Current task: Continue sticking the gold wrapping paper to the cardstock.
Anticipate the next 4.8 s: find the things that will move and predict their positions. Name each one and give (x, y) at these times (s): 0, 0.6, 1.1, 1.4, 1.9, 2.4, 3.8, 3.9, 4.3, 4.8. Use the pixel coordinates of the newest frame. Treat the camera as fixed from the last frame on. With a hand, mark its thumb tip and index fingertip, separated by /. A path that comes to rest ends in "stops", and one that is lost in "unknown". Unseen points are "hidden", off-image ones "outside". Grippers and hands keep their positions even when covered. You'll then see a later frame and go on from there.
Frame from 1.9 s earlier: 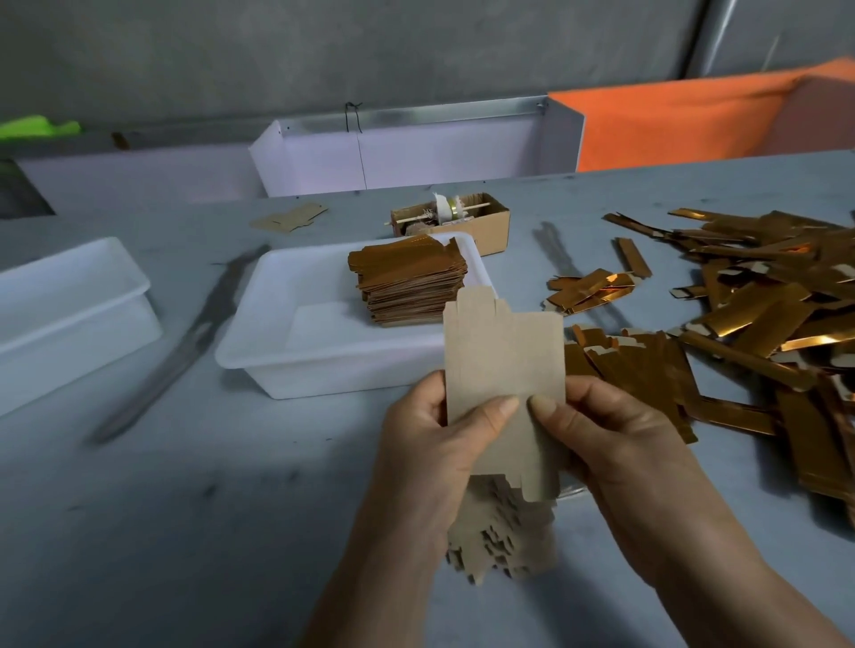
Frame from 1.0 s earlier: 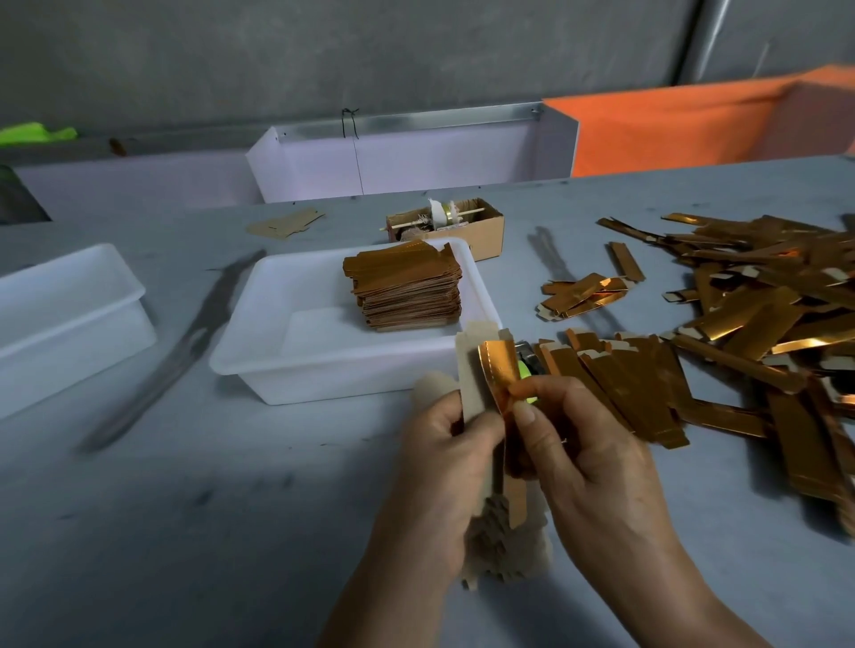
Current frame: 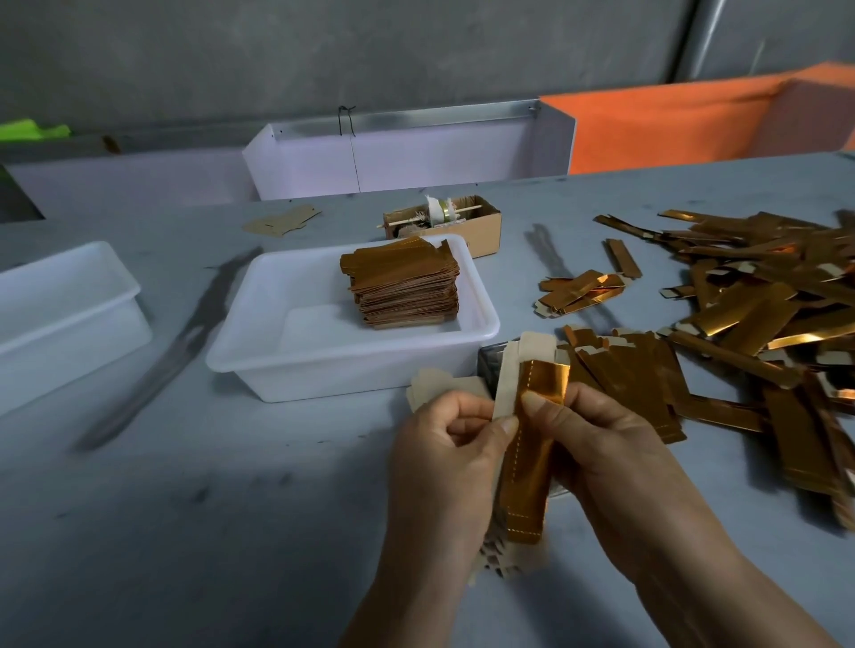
gold foil cardstock box blank: (528, 438) (556, 411) (542, 445) (483, 448) (535, 473) (545, 470) (527, 484) (529, 480) (536, 465) (538, 431)
left hand: (514, 410)/(509, 410) (527, 460)/(510, 426) (502, 411)/(506, 404) (462, 432)/(469, 431) (514, 447)/(519, 454) (523, 441)/(525, 447) (537, 448)/(541, 438) (539, 449)/(543, 440) (539, 432)/(551, 438) (526, 423)/(542, 437)
right hand: (532, 404)/(511, 412) (533, 387)/(512, 412) (548, 355)/(530, 380) (559, 423)/(559, 433) (549, 423)/(549, 442) (572, 443)/(576, 460) (575, 451)/(533, 443) (555, 447)/(526, 411) (543, 442)/(555, 414) (531, 430)/(553, 397)

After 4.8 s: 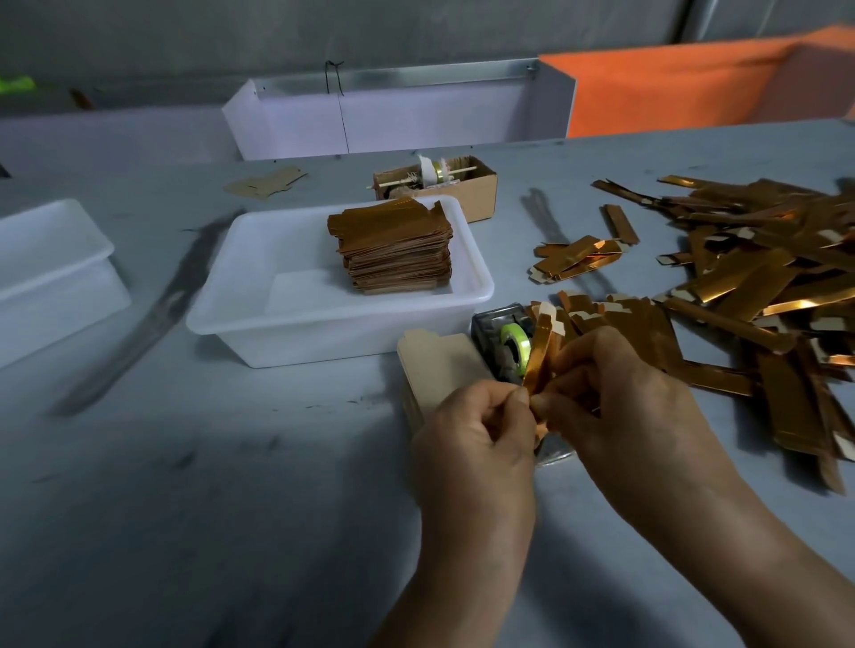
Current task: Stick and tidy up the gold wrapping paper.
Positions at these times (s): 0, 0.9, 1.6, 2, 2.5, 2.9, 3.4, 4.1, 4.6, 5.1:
gold foil cardstock box blank: (541, 377) (519, 392) (593, 346) (586, 340) stops
gold foil cardstock box blank: (445, 370) (445, 370) (445, 370) (440, 381) (430, 362) (468, 349) (451, 379) (448, 385) (471, 426) (502, 461)
left hand: (521, 384)/(536, 398) (500, 370)/(512, 369) (447, 402)/(414, 416) (411, 404)/(408, 423) (412, 399)/(414, 405) (459, 390)/(452, 389) (489, 395)/(465, 358) (491, 396)/(477, 370) (491, 398)/(508, 403) (498, 415)/(498, 411)
right hand: (526, 391)/(549, 358) (530, 381)/(512, 390) (605, 300)/(626, 282) (550, 340)/(541, 325) (506, 368)/(515, 341) (516, 388)/(501, 395) (515, 424)/(498, 431) (492, 425)/(501, 371) (505, 428)/(508, 379) (517, 417)/(491, 396)

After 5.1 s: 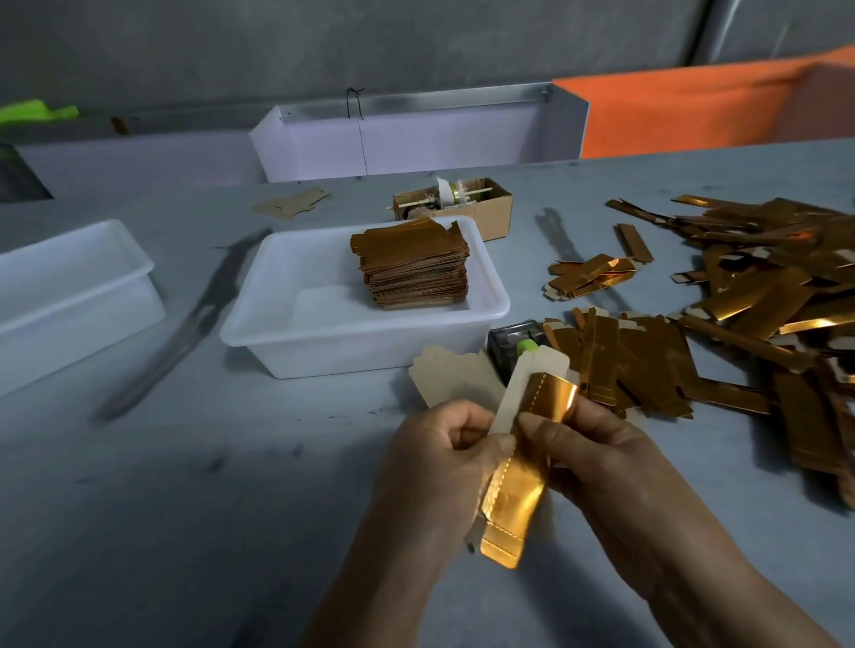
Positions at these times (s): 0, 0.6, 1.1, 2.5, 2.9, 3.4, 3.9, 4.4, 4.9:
gold foil cardstock box blank: (522, 457) (523, 435) (535, 421) (548, 434) (550, 436) (563, 426) (558, 427) (540, 427) (541, 426)
left hand: (514, 426)/(515, 422) (498, 419)/(505, 402) (525, 452)/(526, 417) (531, 423)/(539, 427) (533, 424)/(541, 428) (549, 409)/(551, 409) (542, 411)/(546, 412) (540, 423)/(544, 417) (537, 409)/(553, 423)
right hand: (532, 427)/(508, 408) (523, 408)/(496, 405) (520, 404)/(509, 419) (569, 408)/(553, 424) (580, 418)/(584, 439) (581, 434)/(576, 450) (617, 428)/(608, 439) (551, 422)/(522, 409) (539, 418)/(555, 384)

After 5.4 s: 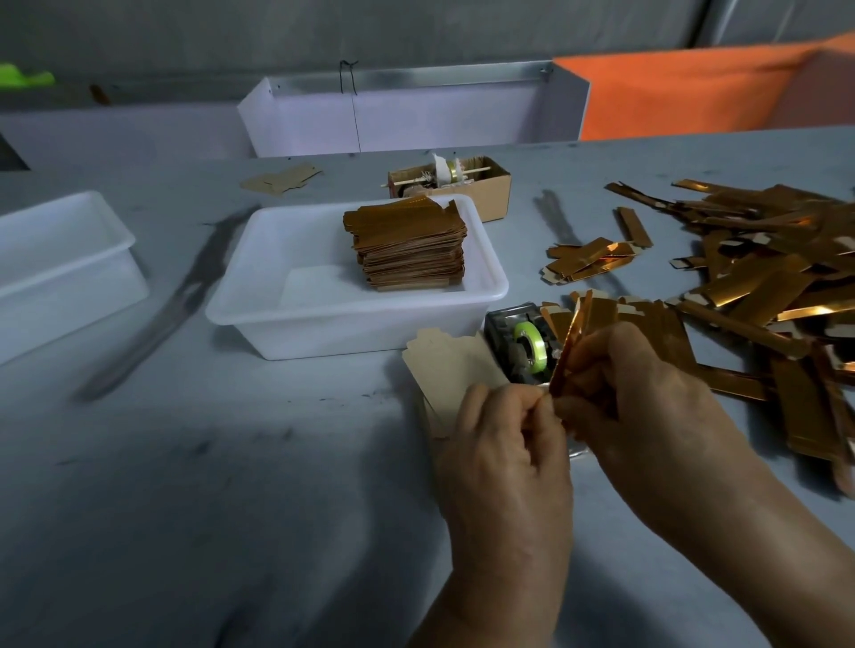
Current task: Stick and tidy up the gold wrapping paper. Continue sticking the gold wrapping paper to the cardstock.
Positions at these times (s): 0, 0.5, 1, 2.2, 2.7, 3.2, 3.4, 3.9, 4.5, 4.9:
gold foil cardstock box blank: (564, 371) (534, 365) (559, 391) (609, 320) stops
gold foil cardstock box blank: (454, 370) (454, 370) (454, 370) (455, 377) (444, 356) (477, 371) (485, 384) (484, 392) (526, 433) (527, 429)
left hand: (547, 394)/(554, 400) (518, 380)/(533, 383) (491, 380)/(475, 379) (423, 378)/(431, 404) (423, 361)/(430, 380) (526, 384)/(476, 347) (510, 382)/(489, 358) (499, 381)/(502, 375) (529, 408)/(517, 388) (514, 397)/(500, 399)
right hand: (544, 392)/(566, 355) (574, 391)/(574, 370) (560, 383)/(544, 370) (553, 362)/(545, 337) (533, 356)/(537, 322) (529, 392)/(517, 390) (526, 397)/(528, 399) (513, 386)/(507, 387) (525, 401)/(507, 390) (523, 391)/(516, 372)

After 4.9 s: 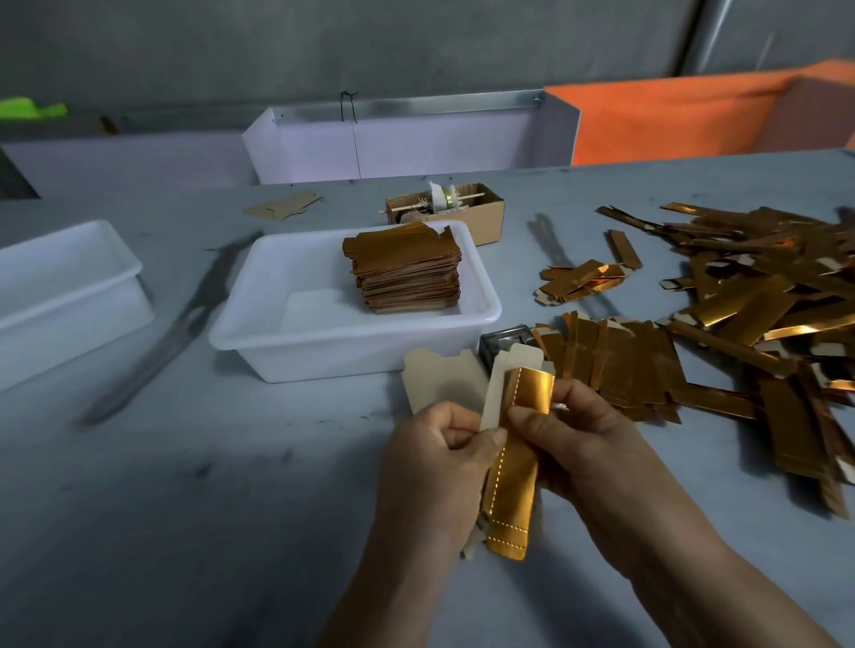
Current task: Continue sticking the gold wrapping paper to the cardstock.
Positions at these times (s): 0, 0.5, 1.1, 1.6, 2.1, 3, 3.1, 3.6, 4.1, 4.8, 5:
gold foil cardstock box blank: (514, 452) (524, 413) (521, 437) (499, 443) (538, 448) (559, 431) (558, 433) (566, 425) (586, 424) stops
left hand: (505, 419)/(492, 421) (497, 434)/(505, 410) (506, 424)/(507, 417) (483, 431)/(485, 432) (524, 433)/(529, 434) (543, 413)/(543, 413) (541, 412)/(542, 411) (543, 410)/(543, 409) (566, 410)/(572, 416) stops
right hand: (513, 413)/(507, 395) (507, 404)/(494, 398) (532, 355)/(517, 393) (554, 410)/(559, 422) (555, 410)/(548, 423) (567, 442)/(570, 460) (567, 445)/(567, 461) (575, 434)/(576, 423) (569, 446)/(565, 433) (581, 443)/(574, 451) (584, 441)/(574, 448)

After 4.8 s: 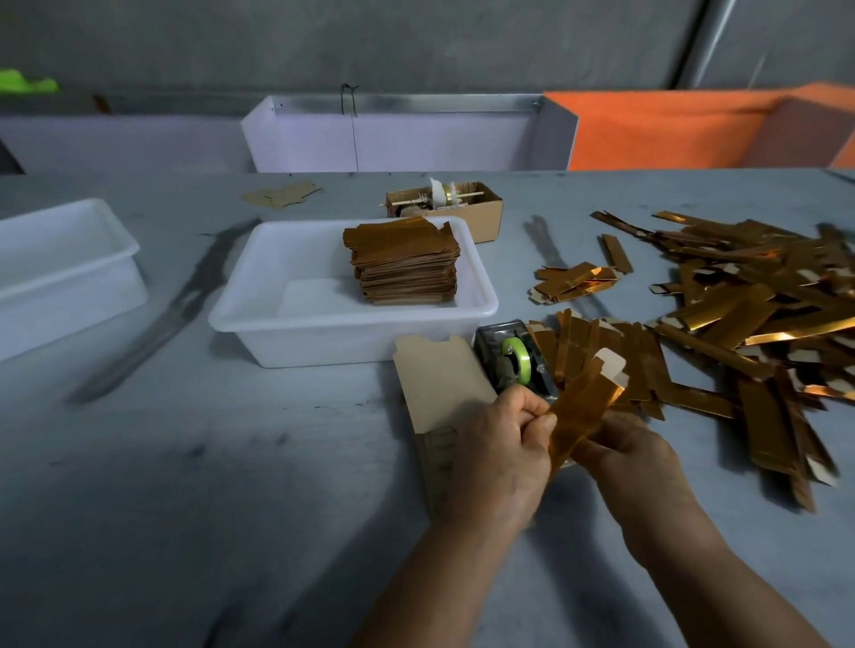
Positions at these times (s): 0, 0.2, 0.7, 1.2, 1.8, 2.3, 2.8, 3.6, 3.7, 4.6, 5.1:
gold foil cardstock box blank: (578, 412) (580, 412) (545, 413) (526, 413) (527, 422) (544, 398) (541, 398) (530, 389) (531, 391) (539, 399) (579, 358)
left hand: (553, 400)/(559, 406) (554, 400)/(561, 408) (530, 395)/(532, 397) (520, 401)/(519, 396) (537, 401)/(541, 409) (530, 401)/(545, 406) (520, 396)/(530, 395) (517, 386)/(521, 389) (520, 391)/(521, 391) (459, 401)/(446, 403) (444, 423)/(426, 436)
right hand: (570, 435)/(563, 442) (573, 433)/(564, 439) (622, 428)/(609, 433) (543, 407)/(519, 406) (522, 407)/(538, 373) (527, 409)/(550, 366) (536, 417)/(530, 383) (537, 389)/(524, 376) (546, 387)/(522, 378) (564, 372)/(548, 384) (603, 384)/(594, 360)

